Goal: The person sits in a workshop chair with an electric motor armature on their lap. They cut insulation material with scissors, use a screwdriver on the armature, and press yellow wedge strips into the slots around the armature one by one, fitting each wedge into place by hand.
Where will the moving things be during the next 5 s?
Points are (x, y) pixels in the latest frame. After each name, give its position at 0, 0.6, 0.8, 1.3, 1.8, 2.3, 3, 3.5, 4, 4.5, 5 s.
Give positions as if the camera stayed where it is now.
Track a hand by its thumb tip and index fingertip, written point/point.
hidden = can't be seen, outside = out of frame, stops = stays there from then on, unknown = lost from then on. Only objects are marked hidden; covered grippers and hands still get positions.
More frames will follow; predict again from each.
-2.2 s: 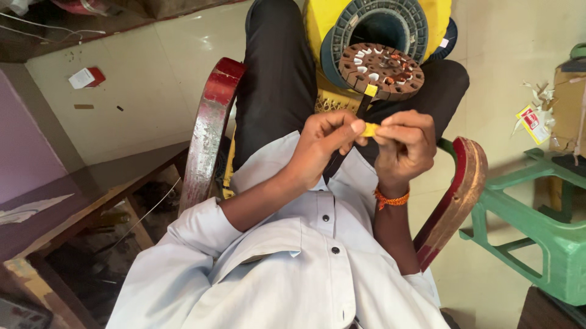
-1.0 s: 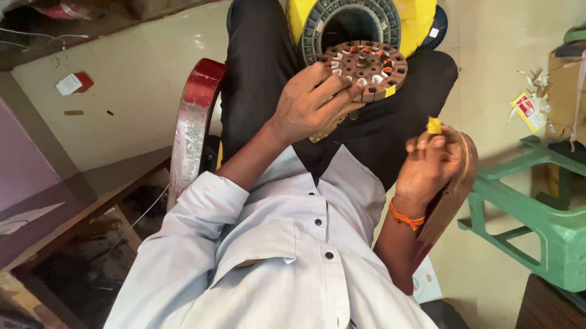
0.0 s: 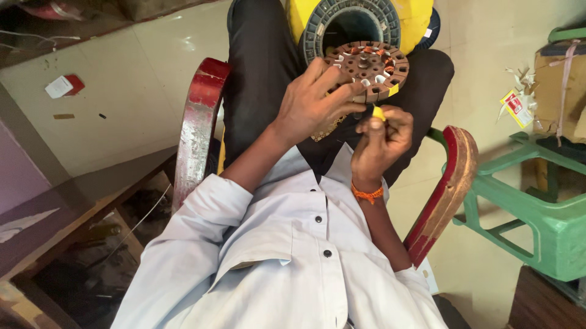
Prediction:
round slotted motor armature: (365, 70) (378, 63) (379, 64) (380, 66) (378, 66) (382, 63) (395, 59) (386, 63) (380, 55) (370, 60) (360, 60)
small yellow insulation strip: (378, 113) (377, 103) (371, 100) (373, 97) (370, 96) (371, 95) (387, 89) (379, 92) (380, 88) (370, 93) (358, 97)
left hand: (361, 109)/(361, 83) (371, 107)/(378, 87) (368, 98)/(368, 87) (369, 94)/(372, 81) (365, 91)/(370, 79) (366, 88)/(373, 78) (382, 78)/(394, 68) (382, 75)/(389, 51) (371, 100)/(372, 72) (365, 97)/(372, 78) (361, 88)/(352, 86)
right hand: (374, 117)/(385, 118) (371, 104)/(408, 101) (364, 104)/(399, 102) (369, 103)/(400, 103) (362, 102)/(389, 105) (373, 95)/(392, 101) (391, 87)/(414, 84) (380, 95)/(394, 75) (378, 85)/(386, 74) (376, 95)/(386, 74) (411, 118)/(407, 115)

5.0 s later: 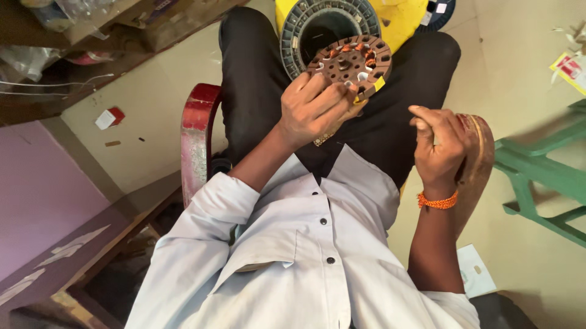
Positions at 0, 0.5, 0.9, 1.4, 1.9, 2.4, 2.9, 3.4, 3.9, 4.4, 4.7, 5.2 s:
round slotted motor armature: (349, 67) (338, 74) (336, 74) (342, 74) (350, 60) (346, 43) (341, 40) (347, 39) (350, 48) stops
small yellow insulation strip: (356, 101) (344, 109) (338, 106) (357, 110) (363, 59) (350, 53) (347, 43) (354, 41) (360, 62) stops
left hand: (359, 91)/(348, 92) (351, 114)/(337, 101) (349, 111)/(338, 109) (362, 115)/(363, 79) (355, 75)/(358, 19) (340, 65)/(338, 45) (330, 54)/(342, 37) (335, 44)/(331, 20) (350, 63)/(341, 48) (349, 73)/(345, 46) stops
right hand: (418, 113)/(414, 109) (379, 122)/(378, 117) (377, 127)/(377, 119) (384, 116)/(381, 99) (338, 75)/(356, 41) (341, 53)/(356, 25) (337, 46)/(356, 21) (343, 40)/(365, 20) (353, 46)/(368, 38) (357, 39)/(368, 35) (361, 39)/(369, 34) (363, 39)/(369, 32)

